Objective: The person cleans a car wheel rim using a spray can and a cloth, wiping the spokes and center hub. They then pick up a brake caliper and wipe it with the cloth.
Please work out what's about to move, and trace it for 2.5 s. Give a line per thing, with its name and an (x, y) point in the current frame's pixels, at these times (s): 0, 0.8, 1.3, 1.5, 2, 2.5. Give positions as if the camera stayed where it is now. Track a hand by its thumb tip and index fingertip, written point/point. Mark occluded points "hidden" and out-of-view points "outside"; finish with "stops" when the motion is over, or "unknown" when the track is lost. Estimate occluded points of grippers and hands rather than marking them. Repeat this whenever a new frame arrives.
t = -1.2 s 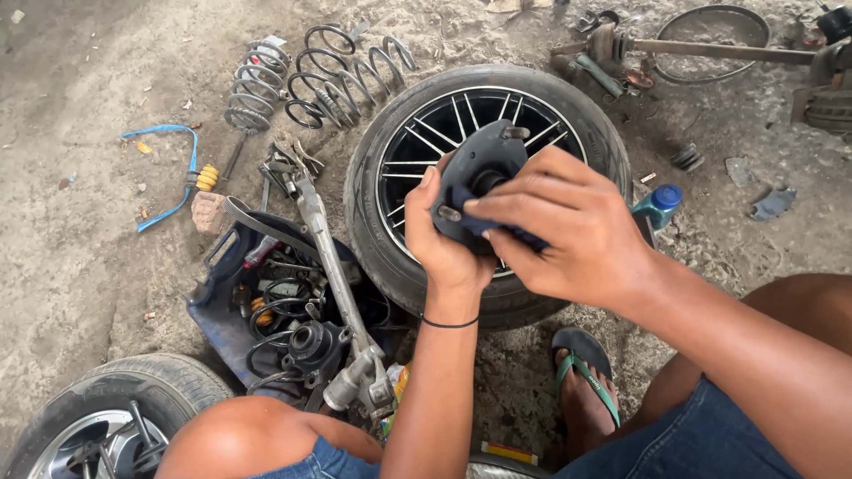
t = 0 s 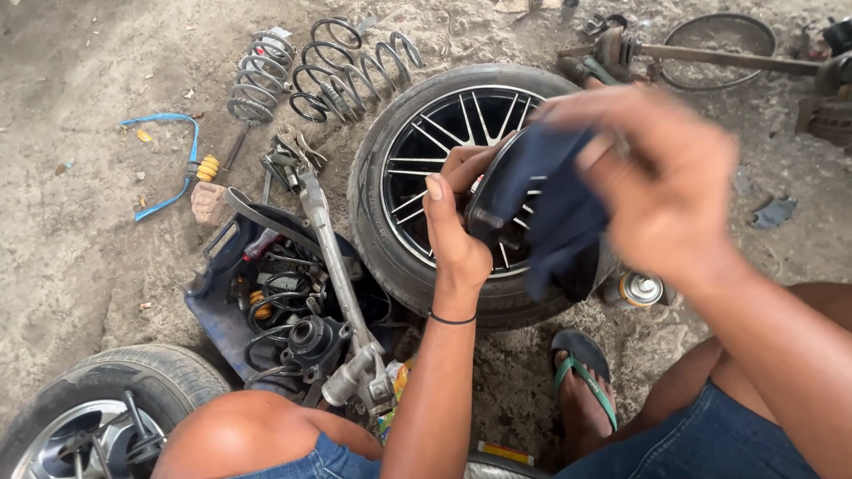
black triangular strut mount: (495, 184) (537, 187) (548, 171) (530, 199) (542, 198) (537, 194)
dark blue cloth: (559, 193) (579, 270) (583, 252) (588, 141) (603, 142) (559, 148)
left hand: (432, 180)/(509, 152) (563, 244)/(513, 132) (429, 139)/(452, 123) (468, 142)/(543, 158) (488, 155)/(535, 165) (490, 158)/(535, 153)
right hand: (590, 149)/(566, 125) (542, 161)/(550, 125) (583, 120)/(573, 83) (548, 140)/(538, 104) (578, 109)/(580, 101) (588, 162)/(562, 88)

